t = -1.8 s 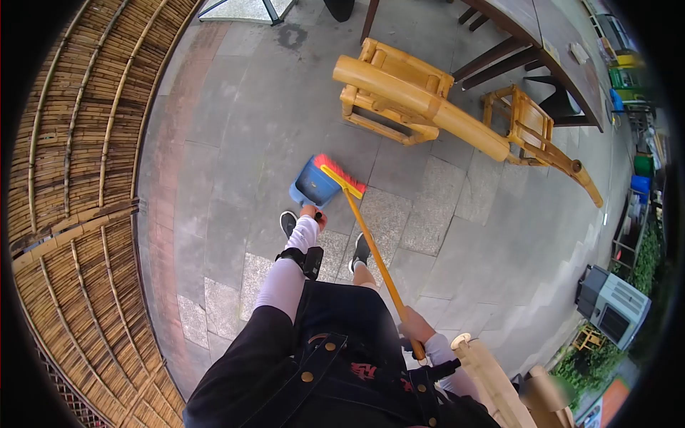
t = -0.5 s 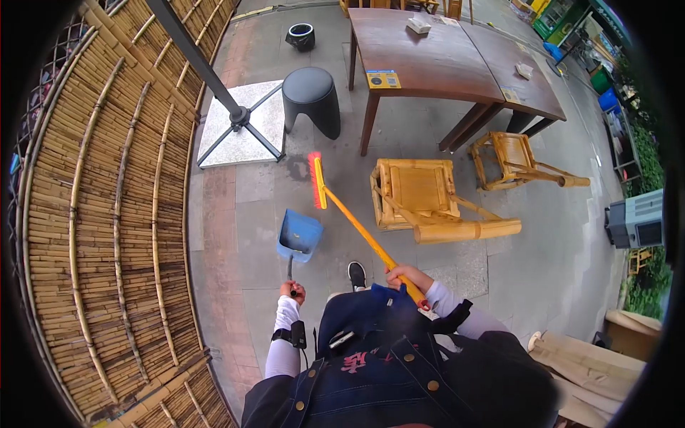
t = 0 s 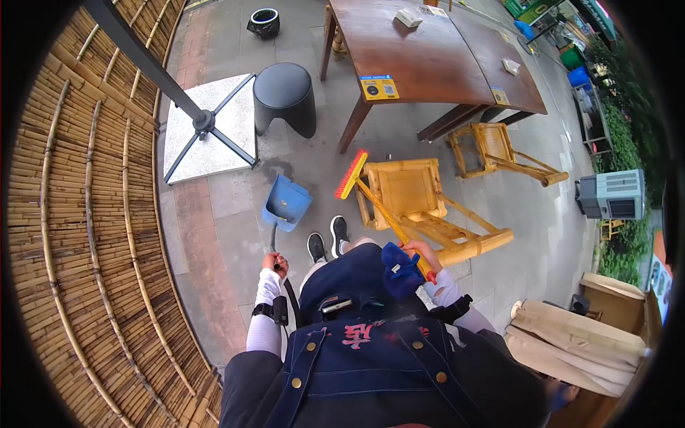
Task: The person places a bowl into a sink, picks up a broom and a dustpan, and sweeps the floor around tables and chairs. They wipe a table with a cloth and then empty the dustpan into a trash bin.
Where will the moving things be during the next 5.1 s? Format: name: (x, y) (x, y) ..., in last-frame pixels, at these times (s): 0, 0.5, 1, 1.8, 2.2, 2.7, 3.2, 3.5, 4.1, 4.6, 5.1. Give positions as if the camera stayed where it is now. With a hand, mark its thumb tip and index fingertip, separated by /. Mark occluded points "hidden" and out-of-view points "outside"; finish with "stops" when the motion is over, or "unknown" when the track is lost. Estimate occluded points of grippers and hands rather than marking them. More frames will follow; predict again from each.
broom with yellow handle and red bristles: (383, 211) (390, 181) (405, 170) (400, 212) (416, 196) (397, 135) (399, 213) (431, 183) (390, 214) (378, 248) (345, 268)
blue long-handled dustpan: (286, 204) (300, 186) (342, 170) (354, 176) (356, 176) (362, 167) (361, 172) (369, 171) (365, 179) (329, 194) (324, 207)
blue cloth: (400, 270) (408, 243) (414, 228) (427, 247) (436, 261) (431, 164) (461, 266) (447, 238) (409, 279) (368, 317) hidden
left hand: (278, 253)/(276, 258) (289, 228)/(286, 232) (339, 193)/(338, 194) (333, 199)/(330, 199) (330, 203)/(327, 204) (350, 192)/(349, 193) (359, 188)/(358, 189) (351, 196)/(348, 197) (347, 195)/(344, 197) (298, 211)/(294, 211) (294, 217)/(291, 215)
right hand: (404, 245)/(402, 247) (413, 215)/(408, 214) (406, 212)/(410, 209) (408, 265)/(408, 262) (435, 247)/(434, 243) (410, 162)/(412, 159) (441, 267)/(441, 259) (447, 228)/(450, 222) (427, 279)/(424, 274) (360, 294)/(364, 291) (342, 342)/(342, 335)

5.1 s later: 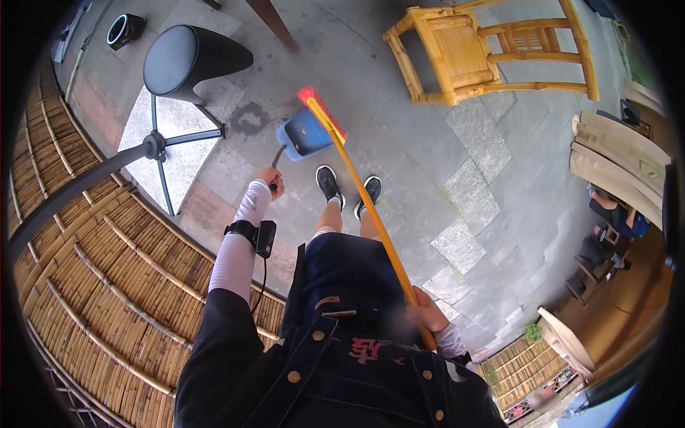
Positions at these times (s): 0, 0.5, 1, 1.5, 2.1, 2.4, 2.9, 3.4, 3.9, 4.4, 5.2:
broom with yellow handle and red bristles: (369, 209) (366, 216) (354, 190) (293, 233) (271, 181) (270, 188) (288, 249) (270, 249) (248, 255) (246, 268) (239, 251)
blue long-handled dustpan: (304, 136) (301, 149) (278, 160) (253, 164) (250, 134) (277, 130) (290, 181) (282, 190) (222, 195) (201, 208) (210, 214)
blue cloth: hidden hidden hidden hidden (513, 214) (611, 120) (596, 75) (578, 41) outside outside (331, 272)
bamboo chair: (482, 53) (482, 53) (482, 53) (482, 53) (482, 53) (486, 46) (476, 56) (452, 46) outside outside outside
left hand: (280, 174)/(275, 176) (288, 177)/(286, 178) (285, 190)/(284, 191) (278, 207)/(276, 212) (252, 165)/(256, 166) (249, 172)/(254, 166) (263, 227)/(268, 222) (251, 245)/(255, 244) (225, 245)/(228, 237) (215, 249)/(217, 245) (252, 213)/(256, 198)
right hand: (408, 311)/(405, 298) (385, 291)/(385, 279) (382, 275)/(384, 263) (360, 301)/(359, 285) (495, 162)/(485, 166) (609, 94)/(609, 96) (581, 43)/(575, 53) outside/(539, 6) unknown

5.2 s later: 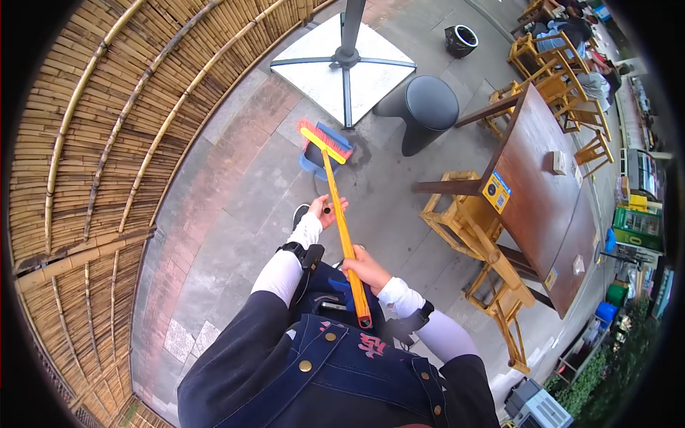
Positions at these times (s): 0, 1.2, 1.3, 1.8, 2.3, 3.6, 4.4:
broom with yellow handle and red bristles: (339, 214) (330, 189) (338, 190) (291, 186) (381, 104) (495, 42) (467, 32)
blue long-handled dustpan: (323, 153) (285, 149) (285, 151) (291, 148) (347, 75) (464, 0) (465, 16)
blue cloth: (345, 289) (335, 272) (335, 271) hidden hidden (478, 44) hidden
left hand: (326, 195)/(336, 197) (271, 182)/(268, 182) (273, 182)/(270, 182) (266, 183)/(262, 183) (306, 108)/(297, 107) outside (450, 9)/(449, 6)
right hand: (345, 264)/(344, 251) (335, 262)/(337, 249) (338, 252)/(342, 240) (311, 258)/(310, 249) (384, 194)/(382, 182) (482, 42)/(485, 47) (466, 21)/(466, 28)

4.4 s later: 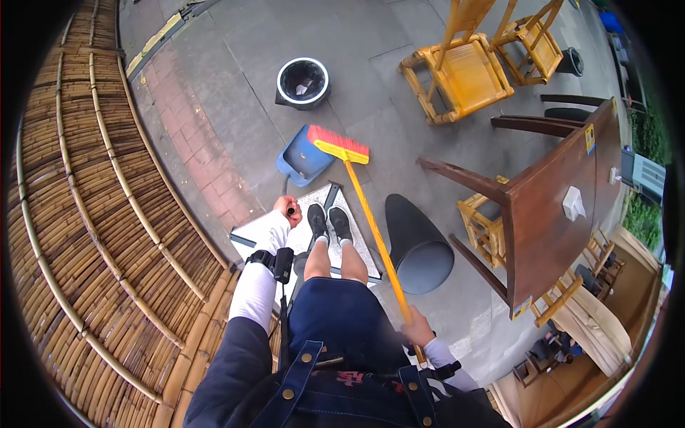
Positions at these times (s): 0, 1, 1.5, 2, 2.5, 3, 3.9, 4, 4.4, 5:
broom with yellow handle and red bristles: (372, 227) (365, 231) (319, 224) (277, 250) (373, 258) (461, 193) outside outside outside outside
blue long-handled dustpan: (305, 157) (284, 169) (260, 179) (246, 186) (216, 195) (186, 70) outside outside outside outside
blue cloth: hidden hidden hidden hidden hidden hidden outside outside (540, 1) outside
glossy bamboo chair: (458, 66) (458, 66) (458, 66) (458, 66) (458, 66) (458, 66) (458, 66) (458, 66) (458, 66) (464, 49)
left hand: (295, 200)/(288, 204) (257, 216)/(252, 218) (233, 240)/(228, 244) (233, 237)/(229, 243) (201, 270)/(198, 279) (162, 192)/(157, 207) outside outside outside outside
right hand: (404, 323)/(406, 310) (374, 316)/(375, 304) (365, 305)/(365, 288) (338, 325)/(337, 314) (388, 346)/(391, 336) (446, 262)/(449, 268) outside outside outside outside

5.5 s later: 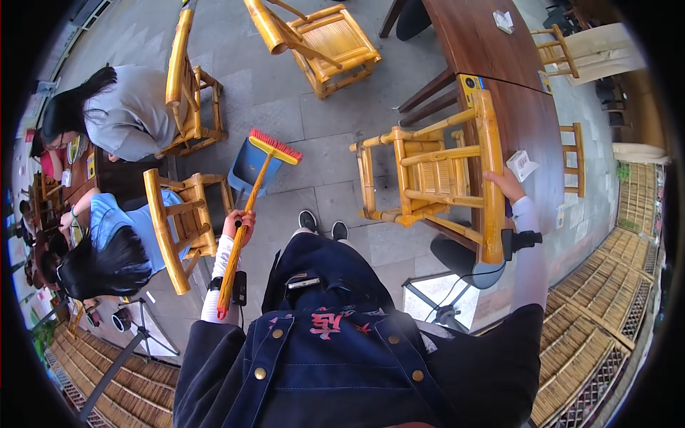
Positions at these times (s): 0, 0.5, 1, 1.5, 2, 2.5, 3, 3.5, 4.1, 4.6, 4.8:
broom with yellow handle and red bristles: (246, 214) (243, 156) (273, 161) (339, 222) (357, 241) (352, 253) (350, 253) (321, 219) (270, 143) (257, 105) (248, 96)
blue long-handled dustpan: (253, 168) (263, 109) (287, 118) (332, 164) (340, 201) (345, 204) (342, 203) (330, 174) (280, 119) (274, 83) (271, 74)
blue cloth: (399, 235) (465, 234) (348, 243) hidden hidden hidden hidden hidden (398, 187) (489, 75) (489, 75)
glossy bamboo chair: (321, 43) (321, 43) (321, 43) (321, 43) (321, 43) (321, 43) (321, 43) (321, 43) (321, 43) (321, 43) (306, 45)
left hand: (244, 211)/(249, 212) (244, 150)/(248, 153) (278, 154)/(281, 157) (322, 208)/(323, 211) (334, 227)/(332, 229) (350, 225)/(348, 226) (348, 225)/(346, 226) (305, 209)/(306, 213) (272, 123)/(271, 126) (253, 86)/(254, 88) (245, 80)/(246, 82)
right hand: (486, 174)/(485, 170) (420, 185)/(433, 178) (343, 187)/(345, 190) (324, 259)/(327, 250) (349, 286)/(355, 279) (338, 304)/(344, 300) (333, 318)/(339, 315) (324, 295)/(326, 292) (429, 114)/(411, 123) (382, 4)/(383, 4) (288, 21)/(300, 15)

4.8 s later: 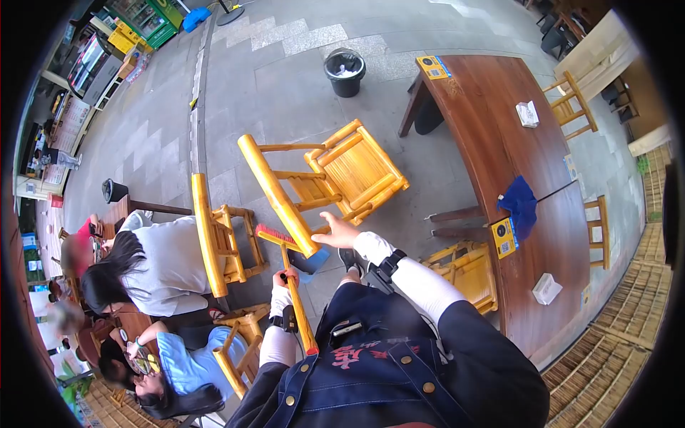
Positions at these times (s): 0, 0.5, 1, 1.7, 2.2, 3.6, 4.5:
broom with yellow handle and red bristles: (292, 287) (277, 271) (285, 262) (386, 274) (446, 189) (428, 189) (444, 191)
blue long-handled dustpan: (308, 259) (296, 251) (299, 229) (327, 228) (374, 193) (373, 179) (370, 180)
glossy bamboo chair: (330, 180) (329, 180) (314, 141) stops
left hand: (285, 270)/(286, 271) (273, 254)/(273, 254) (283, 244)/(286, 242) (316, 250)/(313, 255) (367, 223)/(364, 226) (386, 201)/(388, 204) (385, 202)/(386, 205)
right hand: (317, 240)/(325, 214) (299, 246)/(301, 219) (272, 278)/(275, 276) (414, 332)/(420, 312) (439, 208)/(443, 207) (419, 211)/(419, 212) (435, 212)/(438, 212)

